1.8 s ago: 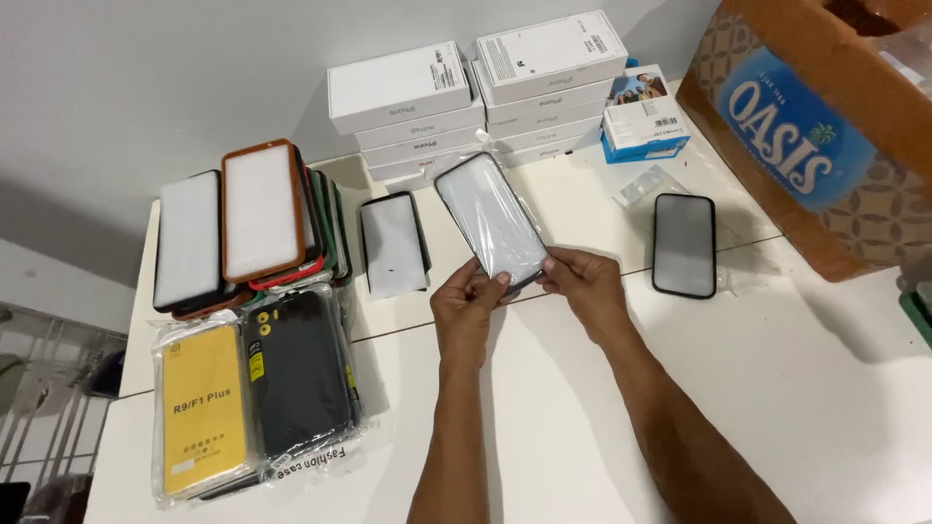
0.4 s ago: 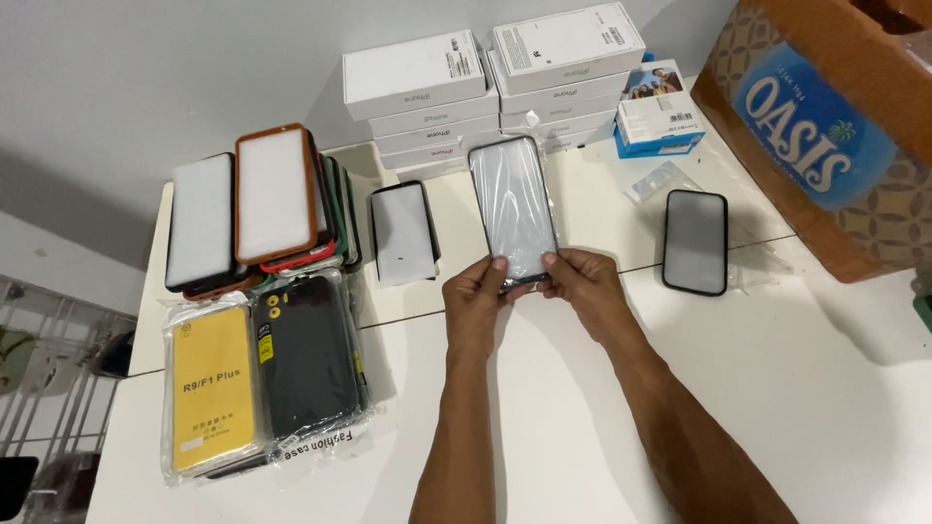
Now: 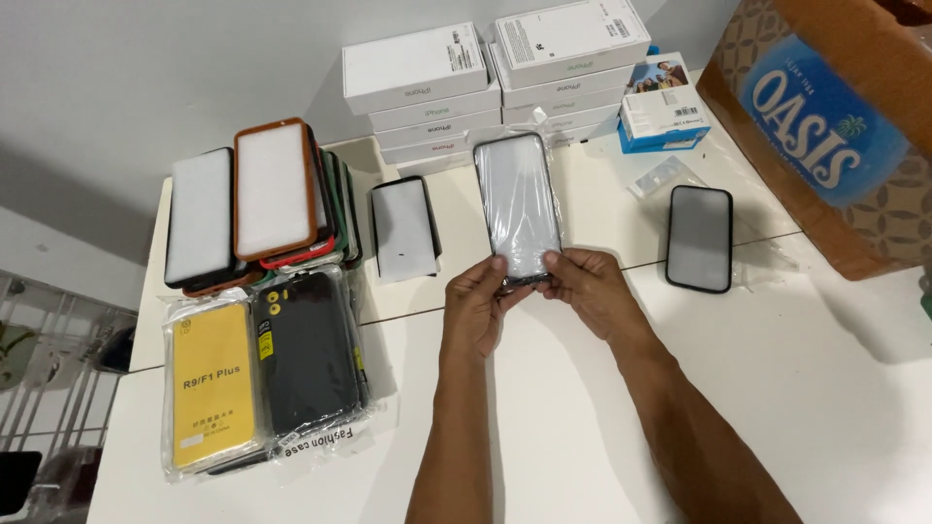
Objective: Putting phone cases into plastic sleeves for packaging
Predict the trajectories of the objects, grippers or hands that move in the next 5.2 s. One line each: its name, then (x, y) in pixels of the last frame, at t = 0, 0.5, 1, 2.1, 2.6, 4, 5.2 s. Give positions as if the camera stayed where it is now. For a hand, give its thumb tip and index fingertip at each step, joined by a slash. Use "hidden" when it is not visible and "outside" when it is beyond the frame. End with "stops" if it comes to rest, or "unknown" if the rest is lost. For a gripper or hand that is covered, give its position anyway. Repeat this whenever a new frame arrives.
black phone case in clear sleeve: (518, 208) (508, 209) (509, 208) (511, 206) (520, 200) (500, 200) (500, 233)
left hand: (503, 256)/(511, 250) (509, 257)/(499, 239) (517, 264)/(499, 243) (499, 254)/(508, 241) (513, 262)/(512, 249) (512, 260)/(507, 251) (406, 251)/(471, 219)
right hand: (543, 253)/(540, 266) (574, 227)/(544, 242) (561, 235)/(542, 248) (552, 252)/(544, 254) (527, 258)/(536, 253) (546, 250)/(543, 245) (559, 247)/(567, 218)

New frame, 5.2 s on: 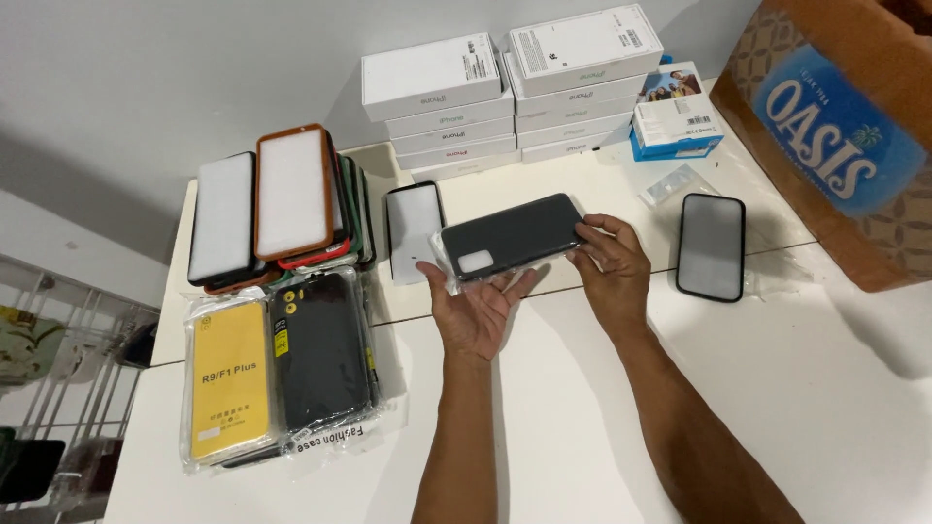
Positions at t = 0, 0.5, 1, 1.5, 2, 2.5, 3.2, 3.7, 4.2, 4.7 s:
black phone case in clear sleeve: (513, 237) (562, 302) (554, 344) (549, 350) (556, 356) (556, 355) (557, 353) (554, 343) (543, 328) (546, 329)
left hand: (420, 253)/(484, 223) (514, 293)/(516, 280) (547, 290)/(540, 267) (533, 266)/(530, 260) (517, 262)/(511, 247) (505, 264)/(506, 248) (517, 268)/(491, 237) (521, 263)/(508, 241) (513, 263)/(494, 242) (511, 265)/(499, 247)
right hand: (571, 252)/(580, 224) (586, 257)/(562, 256) (551, 263)/(545, 257) (551, 251)/(548, 264) (559, 241)/(556, 280) (581, 230)/(563, 276) (568, 234)/(558, 268) (551, 246)/(556, 263) (564, 235)/(566, 258) (575, 232)/(565, 252)

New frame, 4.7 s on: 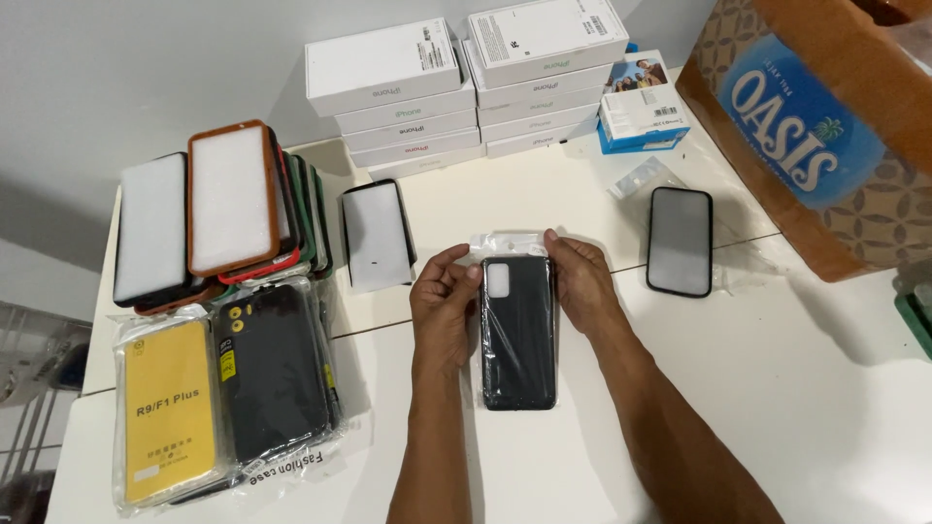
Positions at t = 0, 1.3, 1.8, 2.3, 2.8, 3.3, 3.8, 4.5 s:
black phone case in clear sleeve: (518, 330) (509, 360) (508, 360) (508, 362) (507, 364) (518, 300) (510, 270) (516, 223)
left hand: (480, 267)/(467, 247) (487, 269)/(486, 285) (484, 272)/(485, 288) (484, 273)/(487, 286) (486, 270)/(488, 284) (489, 278)/(489, 275) (470, 263)/(472, 262) (475, 266)/(467, 258)
right hand: (545, 229)/(536, 250) (511, 248)/(517, 271) (522, 247)/(521, 277) (533, 247)/(531, 274) (515, 256)/(515, 280) (566, 215)/(565, 238) (530, 234)/(524, 248) (525, 245)/(524, 223)

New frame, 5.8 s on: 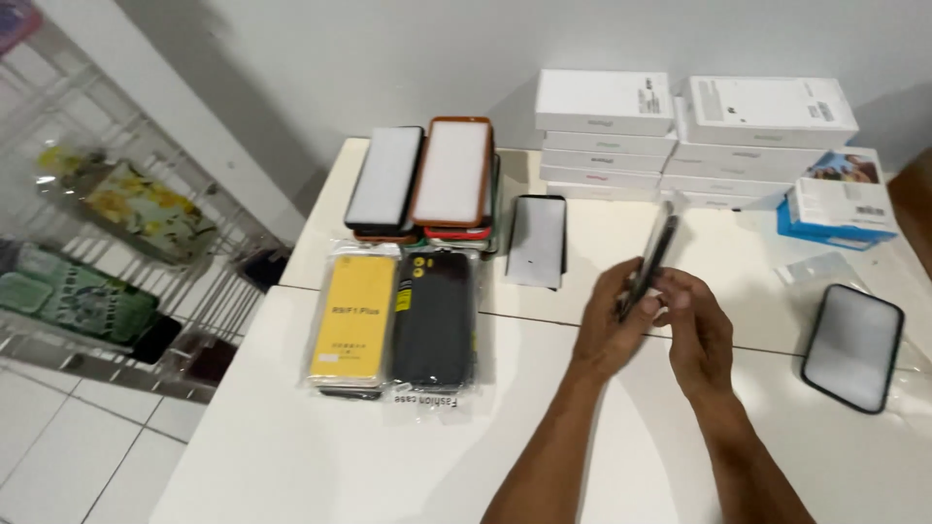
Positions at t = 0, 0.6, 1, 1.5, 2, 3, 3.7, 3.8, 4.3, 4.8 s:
black phone case in clear sleeve: (650, 265) (643, 267) (562, 256) (386, 314) (363, 312) (365, 298) (356, 313) (355, 313) (356, 312) (360, 306)
left hand: (652, 293)/(633, 260) (632, 278)/(630, 293) (518, 258)/(518, 234) (348, 314)/(342, 300) (325, 308)/(324, 295) (366, 316)/(339, 282) (264, 312)/(297, 275) (295, 308)/(317, 277) (242, 396)/(238, 396) (316, 354)/(293, 365)
right hand: (681, 288)/(660, 273) (671, 291)/(670, 270) (588, 278)/(593, 256) (412, 329)/(427, 287) (388, 318)/(399, 287) (363, 337)/(385, 302) (417, 385)/(447, 296) (418, 408)/(432, 314) (419, 418)/(432, 314) (433, 388)/(428, 318)

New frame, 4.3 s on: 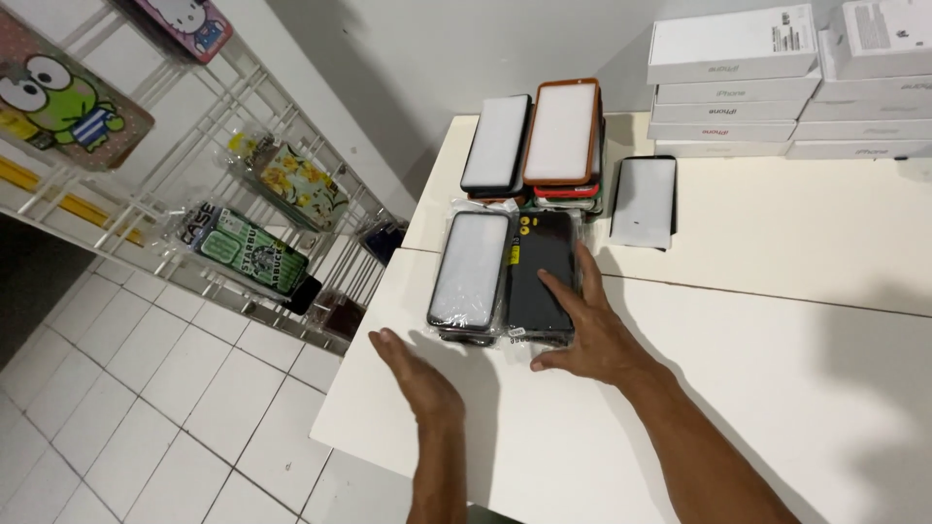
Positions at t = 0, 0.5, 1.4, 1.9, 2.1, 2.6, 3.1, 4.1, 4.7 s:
black phone case in clear sleeve: (469, 269) (473, 263) (468, 261) (470, 259) (478, 259) (465, 253) (531, 243) stops
left hand: (378, 333)/(370, 338) (437, 301)/(415, 313) (466, 244)/(441, 241) (484, 241)/(456, 235) (477, 243)/(440, 208) (522, 263)/(506, 237) (760, 286)/(777, 279) outside outside
right hand: (526, 370)/(539, 273) (538, 345)/(535, 277) (537, 343)/(550, 270) (517, 347)/(551, 268) (513, 355)/(544, 272) (538, 339)/(550, 275) (784, 294)/(778, 289) unknown

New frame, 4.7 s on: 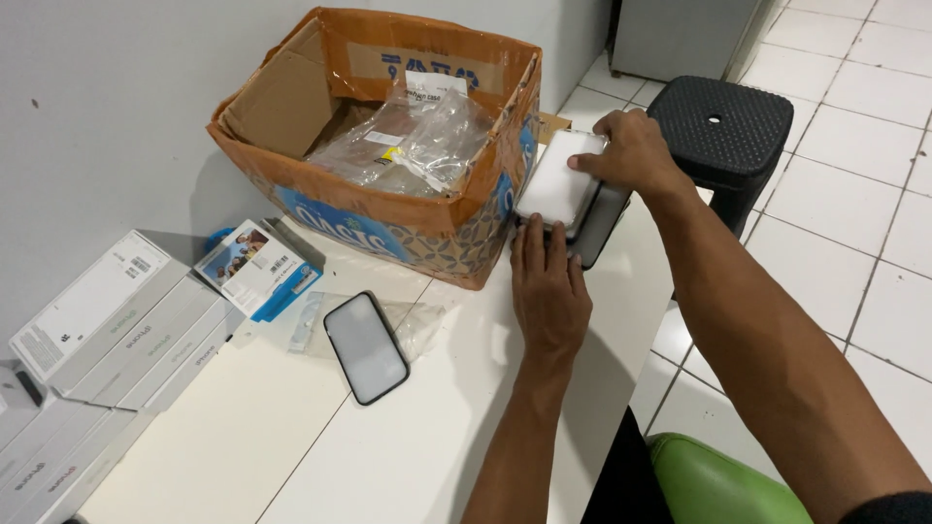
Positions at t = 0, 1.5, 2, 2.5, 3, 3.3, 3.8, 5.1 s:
white phone case: (561, 178) (371, 398) (263, 518) outside outside outside outside outside
black-rimmed phone case with foam insert: (366, 348) (366, 348) (366, 348) (366, 348) (366, 348) (367, 340) (355, 333) (317, 435)
empty clear plastic sleeve: (370, 330) (370, 330) (370, 330) (370, 330) (370, 330) (370, 330) (370, 330) (308, 365)
left hand: (574, 255)/(560, 223) (368, 386)/(354, 368) (277, 484)/(257, 480) (245, 491)/(204, 489) (255, 486)/(214, 485) (254, 492)/(207, 488) (253, 490)/(206, 487) (258, 489)/(214, 483)
right hand: (575, 162)/(598, 130) (376, 316)/(371, 287) (301, 457)/(298, 428) (302, 461)/(297, 458) (297, 475)/(298, 453) (362, 374)/(378, 335) (377, 373)/(372, 305) (319, 382)/(318, 372)

